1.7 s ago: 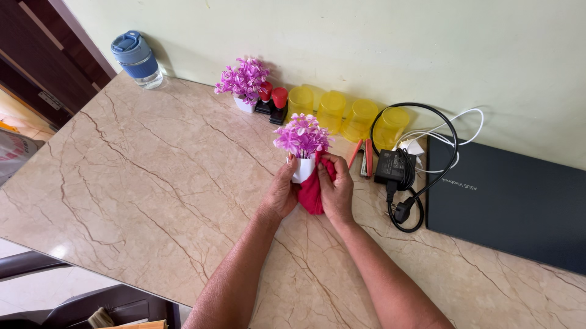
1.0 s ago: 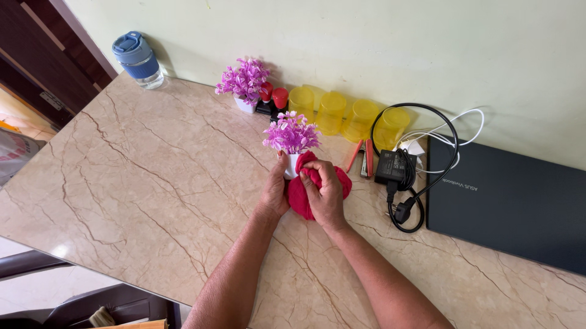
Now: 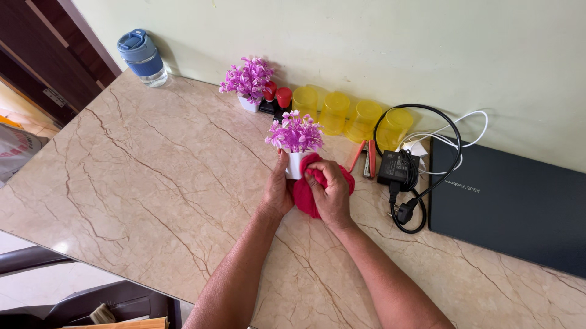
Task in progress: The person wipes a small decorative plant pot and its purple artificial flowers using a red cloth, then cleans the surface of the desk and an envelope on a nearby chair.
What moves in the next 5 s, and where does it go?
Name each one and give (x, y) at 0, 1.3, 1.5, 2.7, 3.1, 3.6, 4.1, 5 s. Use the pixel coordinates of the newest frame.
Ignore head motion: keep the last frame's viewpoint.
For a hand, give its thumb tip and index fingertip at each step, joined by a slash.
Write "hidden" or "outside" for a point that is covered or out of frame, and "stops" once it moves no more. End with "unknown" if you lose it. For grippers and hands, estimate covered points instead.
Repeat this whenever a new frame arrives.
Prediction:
small white pot with purple artificial flowers: (296, 144) (305, 147) (309, 150) (304, 148) (308, 149) (310, 146) (300, 145) (303, 148)
left hand: (281, 151)/(302, 150) (290, 155)/(309, 157) (295, 157)/(309, 154) (289, 155)/(305, 151) (292, 154)/(309, 152) (297, 155)/(312, 155) (288, 154)/(299, 150) (282, 151)/(301, 149)
right hand: (306, 172)/(311, 167) (307, 179)/(312, 174) (312, 175)/(317, 170) (306, 181)/(310, 175) (308, 177)/(312, 172) (320, 170)/(322, 166) (309, 172)/(311, 168) (301, 180)/(304, 172)

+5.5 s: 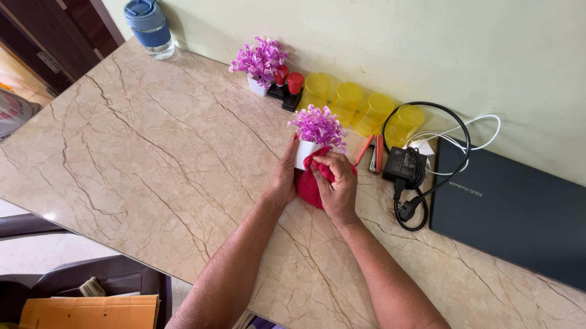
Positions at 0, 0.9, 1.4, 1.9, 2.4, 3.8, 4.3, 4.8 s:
left hand: (294, 138)/(313, 138) (297, 136)/(316, 139) (291, 133)/(313, 137) (285, 137)/(305, 138) (304, 142)/(312, 139) (300, 142)/(314, 141) (302, 141)/(316, 142) (306, 141)/(316, 139)
right hand: (313, 166)/(318, 158) (318, 159)/(323, 153) (314, 161)/(319, 156) (311, 164)/(315, 157) (319, 158)/(324, 153) (321, 158)/(326, 153) (321, 157)/(326, 152) (328, 156)/(331, 151)

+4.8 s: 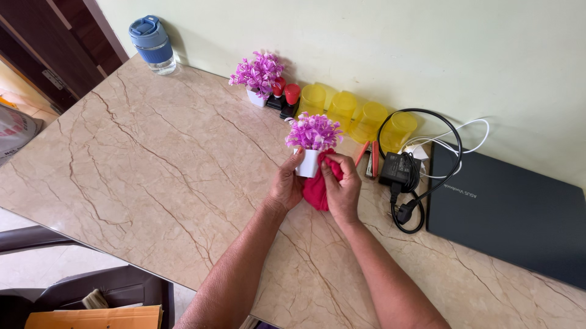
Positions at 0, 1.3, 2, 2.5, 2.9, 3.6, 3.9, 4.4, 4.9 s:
small white pot with purple artificial flowers: (312, 143) (299, 165) (298, 165) (300, 172) (306, 171) (298, 161) (292, 160) (290, 157) (297, 160)
red cloth: (319, 183) (321, 172) (320, 169) (323, 165) (330, 177) (336, 175) (327, 188) (318, 188) (325, 177)
left hand: (300, 150)/(310, 147) (316, 169)/(316, 154) (317, 169)/(315, 154) (316, 174)/(312, 157) (319, 176)/(315, 161) (305, 166)/(307, 157) (305, 168)/(305, 157) (308, 165)/(309, 155) (310, 168)/(309, 159)
right hand: (321, 163)/(325, 158) (318, 162)/(319, 152) (309, 168)/(308, 156) (308, 177)/(299, 162) (323, 162)/(319, 150) (335, 156)/(333, 148) (321, 169)/(317, 162) (310, 175)/(306, 166) (320, 168)/(317, 156)

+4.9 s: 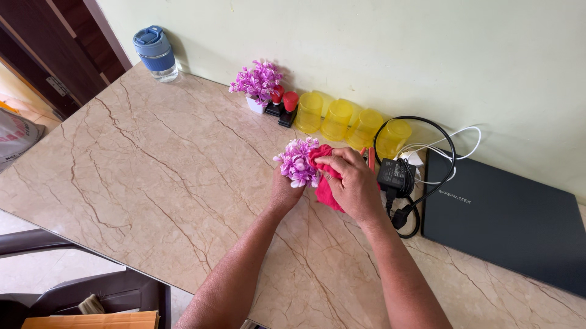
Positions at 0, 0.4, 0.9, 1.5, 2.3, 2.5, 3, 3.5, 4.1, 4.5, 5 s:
small white pot with purple artificial flowers: (298, 164) (298, 164) (298, 161) (290, 155) (290, 156) (290, 155) (286, 154) (295, 150) (300, 146) (302, 146) (303, 143)
red cloth: (325, 181) (323, 177) (334, 172) (326, 184) (307, 191) (305, 192) (301, 193) (311, 189) (312, 180) (317, 177) (319, 174)
left hand: (311, 172)/(309, 163) (309, 169)/(308, 158) (308, 170)/(306, 159) (293, 151)/(300, 152) (296, 160)/(304, 156) (294, 159)/(303, 157) (290, 157)/(298, 157) (303, 160)/(304, 153) (298, 154)/(308, 151) (296, 152)/(308, 148) (297, 152)/(302, 150)
right hand: (320, 172)/(317, 160) (317, 173)/(313, 160) (333, 163)/(330, 150) (322, 162)/(323, 159) (301, 173)/(304, 168) (298, 177)/(301, 170) (293, 184)/(296, 176) (308, 170)/(312, 164) (310, 174)/(308, 160) (315, 177)/(311, 157) (314, 179)/(307, 155)

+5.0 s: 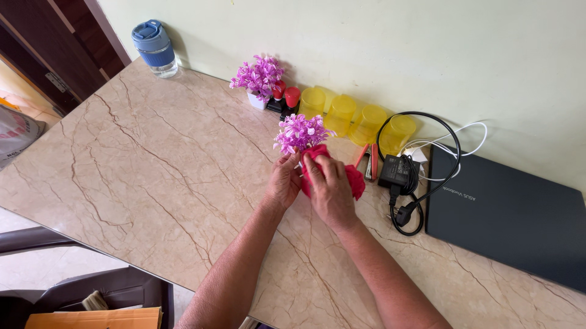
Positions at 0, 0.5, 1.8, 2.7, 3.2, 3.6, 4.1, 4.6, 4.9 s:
small white pot with purple artificial flowers: (303, 142) (301, 142) (309, 145) (300, 146) (287, 144) (296, 147) (289, 144) (287, 144) (294, 150)
red cloth: (319, 174) (318, 173) (319, 186) (312, 185) (308, 188) (316, 182) (305, 187) (308, 189) (326, 171)
left hand: (297, 151)/(302, 149) (295, 150)/(304, 149) (302, 151)/(309, 146) (300, 157)/(311, 154) (280, 150)/(300, 151) (304, 157)/(306, 153) (295, 153)/(302, 150) (292, 152)/(298, 146) (303, 161)/(306, 150)
right hand: (313, 179)/(307, 154) (312, 179)/(306, 155) (325, 162)/(325, 158) (318, 165)/(319, 156) (305, 172)/(309, 165) (320, 163)/(321, 153) (306, 173)/(307, 167) (310, 170)/(312, 167) (330, 156)/(329, 153)

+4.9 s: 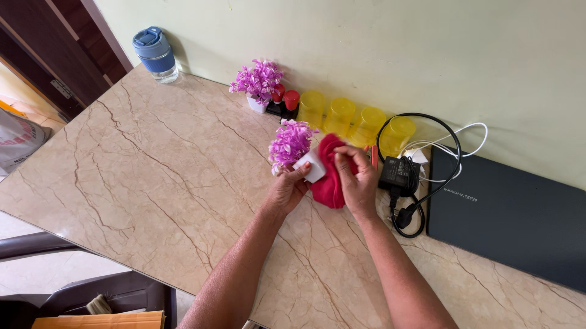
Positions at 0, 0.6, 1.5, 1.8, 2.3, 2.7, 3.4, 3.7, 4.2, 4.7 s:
red cloth: (330, 174) (320, 183) (320, 180) (316, 181) (313, 184) (311, 184) (317, 185) (315, 185) stops
left hand: (307, 163)/(309, 152) (317, 168)/(314, 153) (310, 164)/(315, 158) (309, 162)/(313, 156) (306, 156)/(313, 152) (300, 153)/(306, 157) (309, 157)/(315, 152) (306, 159)/(311, 154) stops
right hand: (334, 158)/(332, 155) (328, 163)/(327, 153) (329, 165)/(330, 149) (321, 167)/(324, 151) (323, 166)/(327, 148) (317, 169)/(319, 151) (328, 166)/(331, 148) (324, 167)/(328, 148) (324, 164)/(331, 149) (320, 167)/(322, 150)

